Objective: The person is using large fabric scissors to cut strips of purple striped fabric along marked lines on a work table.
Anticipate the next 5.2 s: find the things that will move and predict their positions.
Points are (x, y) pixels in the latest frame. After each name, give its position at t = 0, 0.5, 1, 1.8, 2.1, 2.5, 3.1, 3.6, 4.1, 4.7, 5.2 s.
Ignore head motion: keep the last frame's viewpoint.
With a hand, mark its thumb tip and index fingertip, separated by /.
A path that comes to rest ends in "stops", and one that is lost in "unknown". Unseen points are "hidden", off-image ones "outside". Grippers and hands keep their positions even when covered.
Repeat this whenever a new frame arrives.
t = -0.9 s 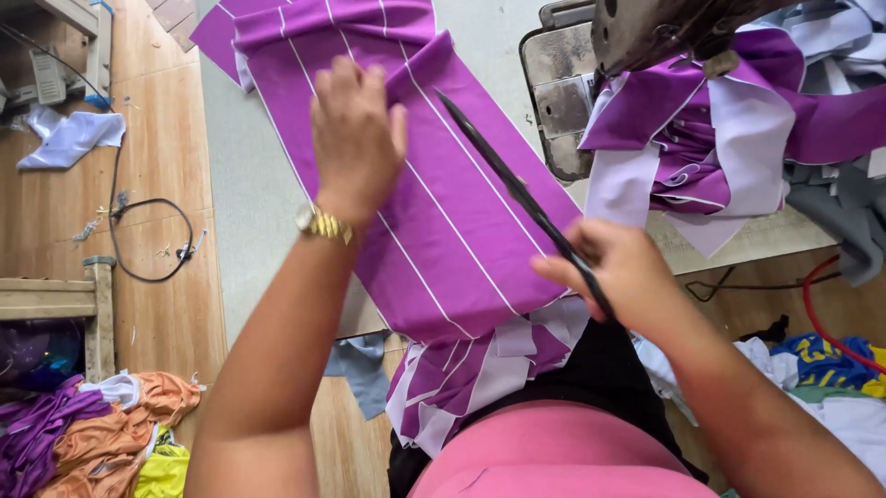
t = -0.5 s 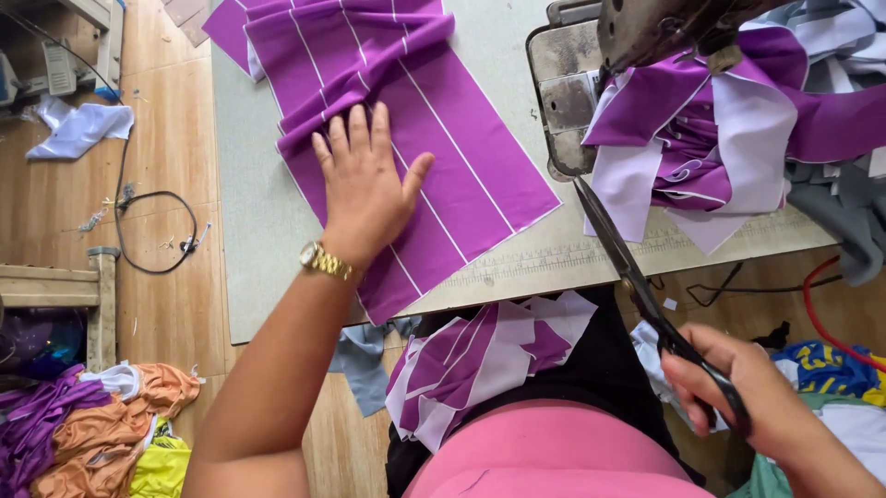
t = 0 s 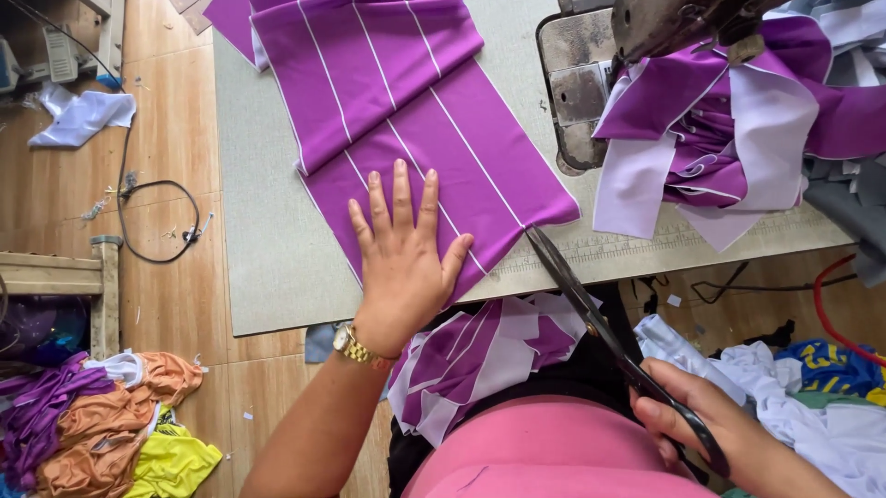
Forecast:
large black fabric scissors: (617, 349) (623, 330) (612, 339) (612, 337) (602, 323) (615, 328) (624, 319) (611, 304) (609, 298) (596, 293) (606, 300)
purple fabric with white stripes: (401, 131) (399, 136) (401, 134) (410, 144) (417, 144) (415, 144) (419, 149) (428, 152) (431, 152) (428, 147) (427, 143)
left hand: (472, 235)/(431, 170) (476, 235)/(427, 168) (482, 242)/(435, 172) (498, 264)/(450, 189) (507, 273)/(460, 196) (556, 319)/(546, 266) (562, 331)/(562, 275) (575, 340)/(569, 278) (589, 357)/(574, 307) (531, 287)/(511, 244) (509, 302)/(533, 284)
right hand: (637, 403)/(644, 417) (636, 384)/(641, 399) (623, 396)/(653, 405) (621, 387)/(650, 403) (612, 374)/(643, 389) (626, 378)/(654, 403) (631, 361)/(671, 387) (622, 356)/(646, 374) (616, 345)/(653, 369) (603, 338)/(640, 365) (615, 347)/(652, 375)

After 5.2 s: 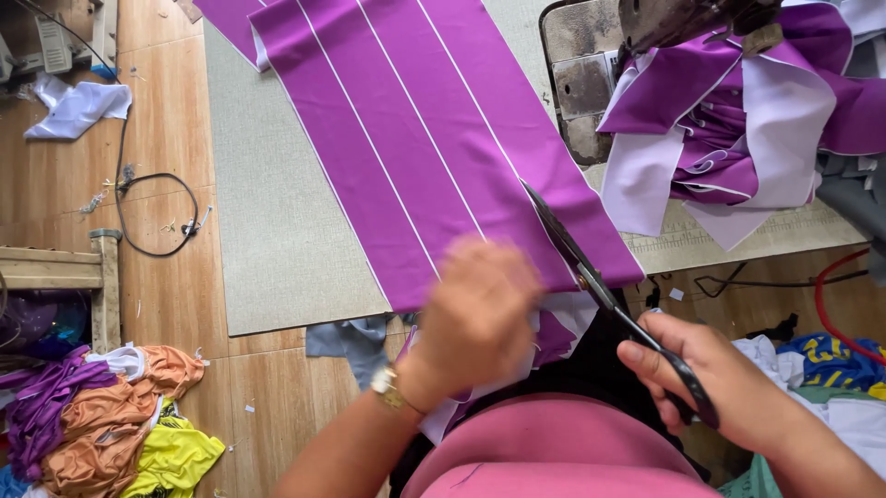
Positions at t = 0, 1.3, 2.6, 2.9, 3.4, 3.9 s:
large black fabric scissors: (611, 300) (602, 306) (574, 246) (557, 220) (540, 187) (540, 167)
left hand: (511, 306)/(537, 286) (495, 257)/(435, 185) (571, 336)/(571, 259) (572, 342)/(571, 267) (574, 348)/(574, 264) (555, 259)/(527, 173)
right hand: (620, 349)/(657, 378) (612, 360)/(649, 379) (576, 286)/(620, 312) (557, 250)/(585, 285) (537, 217)/(571, 249) (542, 187)/(565, 225)

